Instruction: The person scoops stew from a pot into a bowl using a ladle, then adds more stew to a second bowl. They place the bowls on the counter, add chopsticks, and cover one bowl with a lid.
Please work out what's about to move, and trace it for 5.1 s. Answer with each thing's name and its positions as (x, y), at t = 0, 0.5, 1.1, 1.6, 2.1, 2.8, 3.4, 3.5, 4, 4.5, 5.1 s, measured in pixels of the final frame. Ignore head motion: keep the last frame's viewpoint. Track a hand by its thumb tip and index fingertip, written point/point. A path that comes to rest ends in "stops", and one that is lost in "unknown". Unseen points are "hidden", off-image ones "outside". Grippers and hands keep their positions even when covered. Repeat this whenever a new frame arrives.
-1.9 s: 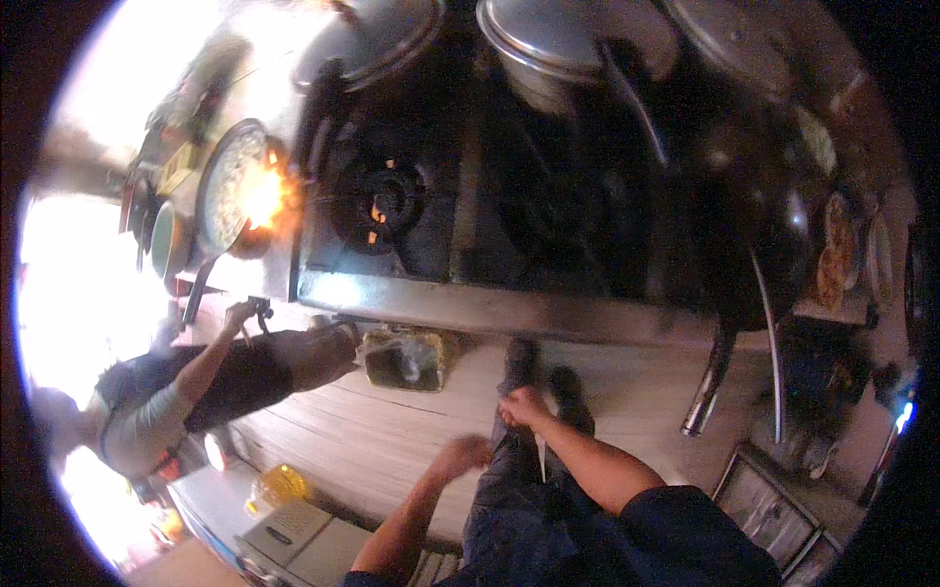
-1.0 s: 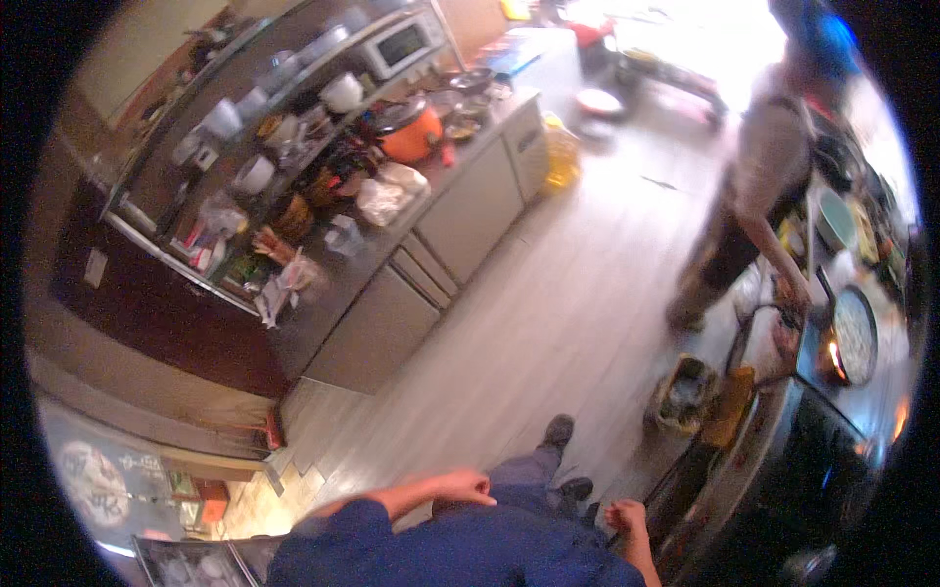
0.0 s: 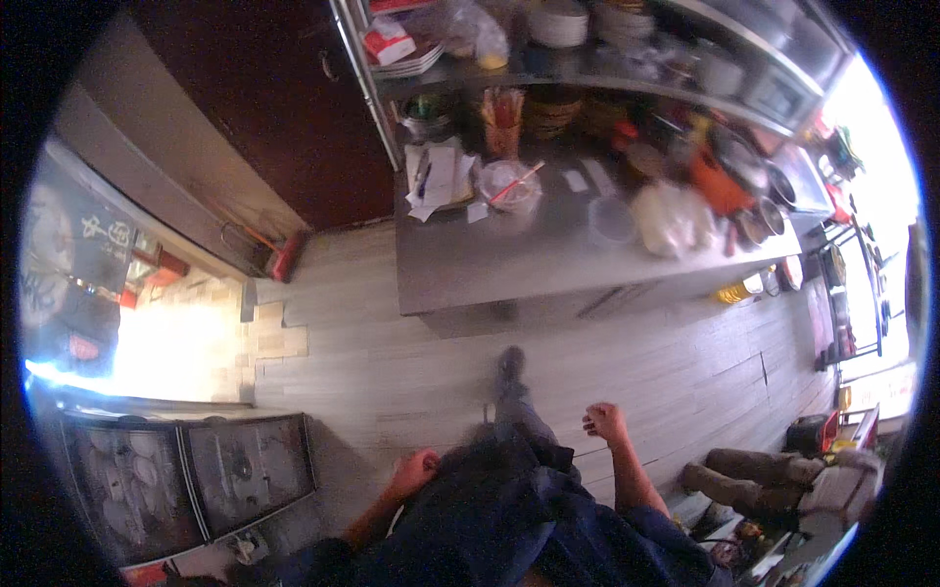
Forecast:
dark pen: (423, 179) (423, 179) (431, 174) (463, 171) (467, 168) (452, 180) (453, 182) (454, 183) (455, 182) (447, 181) hidden
left hand: (435, 466)/(435, 460) (412, 389)/(408, 387) (385, 291)/(385, 290) (408, 204)/(412, 194) (429, 195)/(436, 188) (435, 200)/(441, 191) (434, 201)/(439, 190) (434, 201)/(440, 190) (434, 200)/(440, 189) (409, 215)/(412, 203) (379, 342)/(390, 345)
right hand: (586, 411)/(585, 417) (477, 224)/(478, 227) (436, 194)/(431, 191) (458, 179)/(464, 182) (459, 175)/(462, 182) (446, 182)/(450, 177) (448, 183)/(451, 178) (448, 184)/(451, 179) (449, 183)/(452, 177) (449, 206)/(446, 191) (469, 407)/(473, 403)

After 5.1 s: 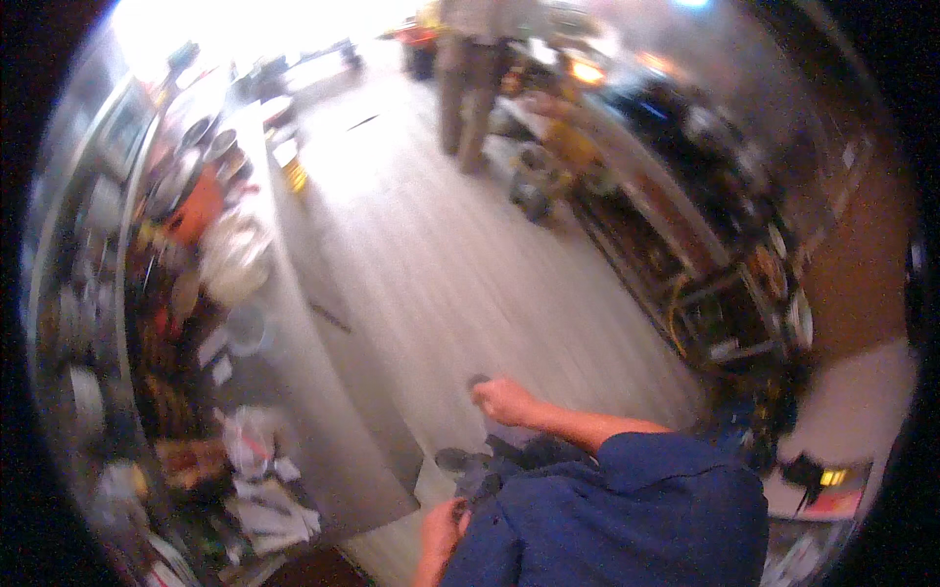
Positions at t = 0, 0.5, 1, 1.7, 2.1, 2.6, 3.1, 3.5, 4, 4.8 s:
left hand: (465, 512)/(462, 501) (516, 436)/(514, 426) (525, 340)/(519, 333) (655, 285)/(649, 284) (723, 279)/(715, 283) (749, 264)/(741, 268) (743, 265)/(739, 267) stops
right hand: (482, 404)/(477, 402) (633, 385)/(626, 384) (710, 351)/(705, 354) (748, 324)/(745, 328) (773, 311)/(770, 314) (769, 306)/(766, 309) (769, 308)/(766, 309) (767, 311)/(763, 314) (764, 300)/(760, 304) (802, 334)/(804, 338)

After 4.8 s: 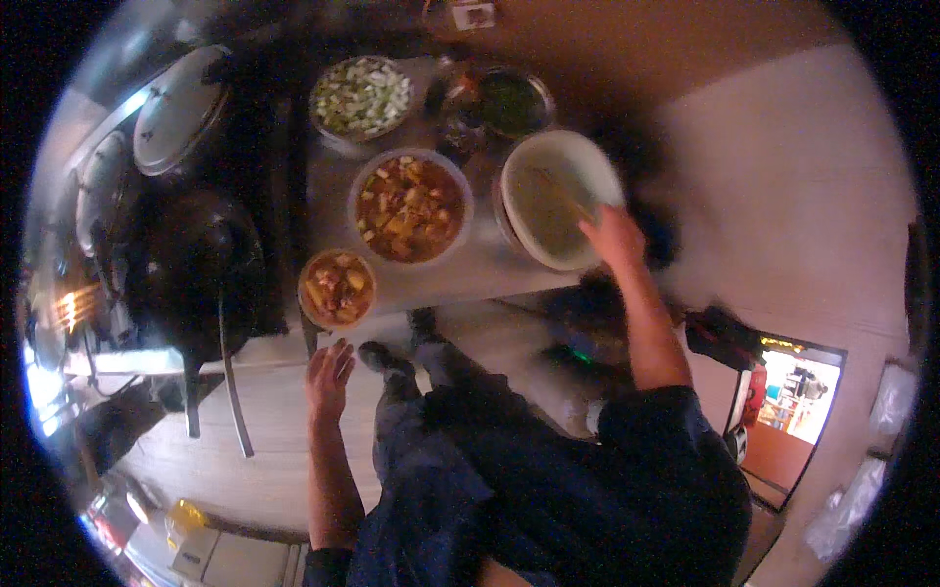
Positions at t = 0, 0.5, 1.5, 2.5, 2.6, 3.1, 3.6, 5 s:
small plastic bowl of stew: (336, 288) (336, 288) (345, 279) (351, 275) (350, 279) (350, 278) (350, 279) (342, 300)
pair of wooden chopsticks: (566, 198) (460, 287) (393, 305) (459, 258) (436, 264) (430, 264) (421, 285) (562, 213)
left hand: (330, 350)/(338, 346) (425, 333)/(445, 325) (340, 315)/(346, 311) (348, 312)/(353, 305) (347, 315)/(352, 309) (348, 316)/(352, 307) (346, 316)/(353, 308) (334, 337)/(341, 327)
right hand: (589, 220)/(600, 215) (491, 339)/(488, 351) (407, 319)/(394, 302) (464, 259)/(457, 246) (445, 263)/(436, 252) (437, 261)/(428, 256) (428, 280)/(419, 274) (572, 220)/(560, 198)

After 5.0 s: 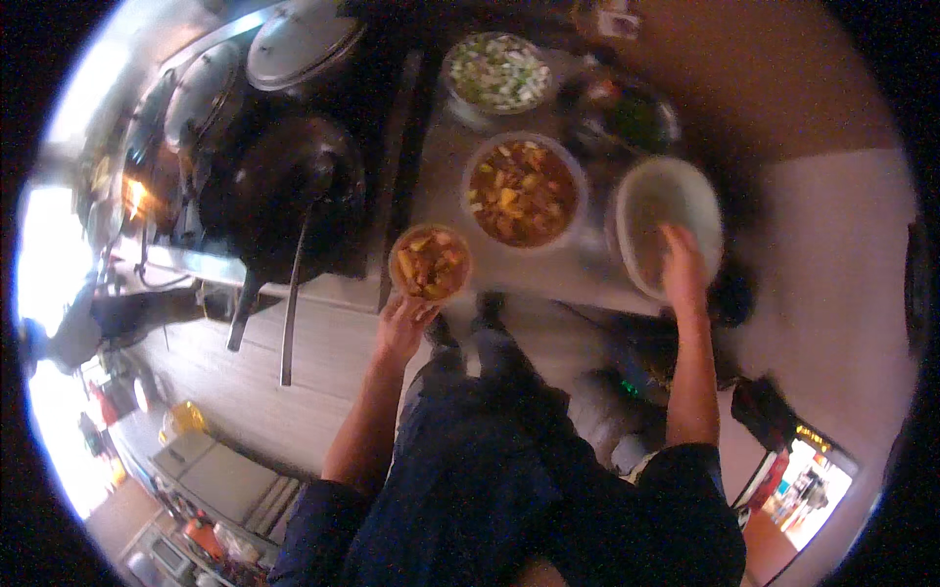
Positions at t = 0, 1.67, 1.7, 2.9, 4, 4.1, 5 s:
small plastic bowl of stew: (430, 263) (298, 576) stops
small clear plastic lid: hidden hidden hidden hidden outside outside (295, 576)
left hand: (411, 295)/(420, 288) (323, 565)/(324, 564) (323, 565)/(324, 565) (319, 559)/(318, 553) (320, 564)/(319, 559) (318, 565)/(318, 560) (305, 573)/(305, 569)
right hand: (671, 252)/(666, 227) (248, 468)/(251, 465) (242, 478)/(245, 474) outside outside outside (283, 561)/(285, 563)

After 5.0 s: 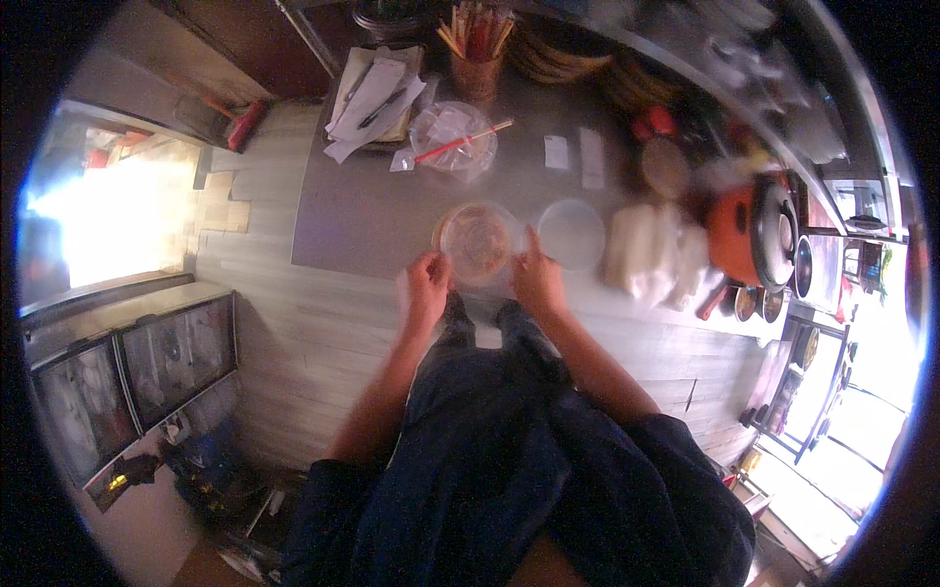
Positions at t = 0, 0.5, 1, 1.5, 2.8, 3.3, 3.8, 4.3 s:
small plastic bowl of stew: (472, 245) (472, 245) (461, 233) (464, 244) (691, 168) stops
small clear plastic lid: (482, 242) (470, 242) (465, 228) (475, 240) (694, 164) stops
left hand: (448, 259)/(445, 269) (439, 257)/(433, 262) (438, 254)/(434, 264) (426, 260)/(428, 256) (640, 178)/(631, 172) (391, 402)/(394, 394) (363, 514)/(367, 505) (347, 538)/(350, 534)
right hand: (517, 263)/(525, 235) (507, 260)/(509, 224) (442, 251)/(436, 219) (487, 238)/(491, 203) (662, 313)/(660, 303) (529, 318)/(518, 309) (328, 460)/(327, 453) (274, 509)/(273, 504)

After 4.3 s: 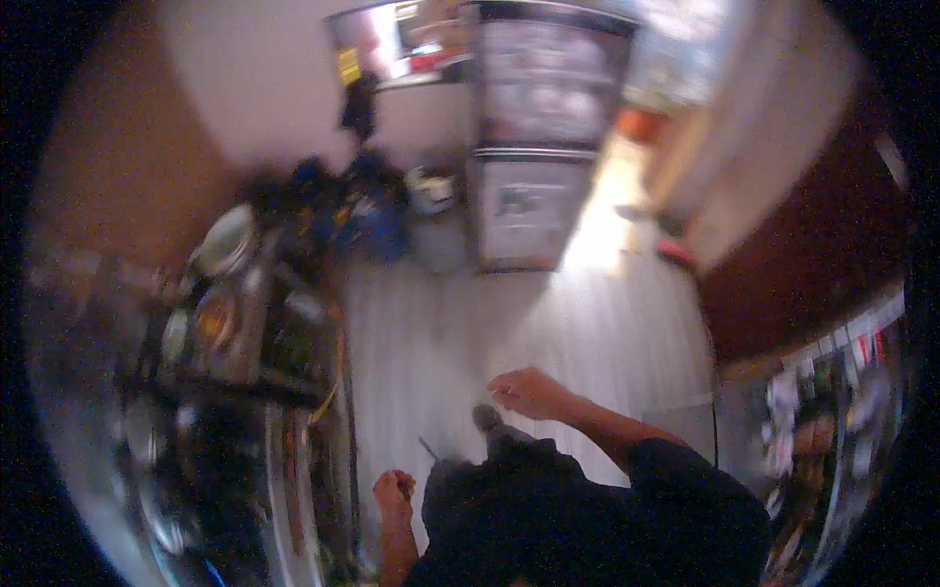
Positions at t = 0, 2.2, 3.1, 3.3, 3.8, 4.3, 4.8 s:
large clear plastic lid: hidden hidden (456, 417) (344, 393) (239, 319) (218, 327) (211, 324)
left hand: (391, 472)/(401, 476) (554, 583)/(552, 585) (445, 485)/(452, 484) (360, 452)/(368, 450) (250, 361)/(258, 364) (234, 353)/(242, 362) (238, 360)/(246, 362)

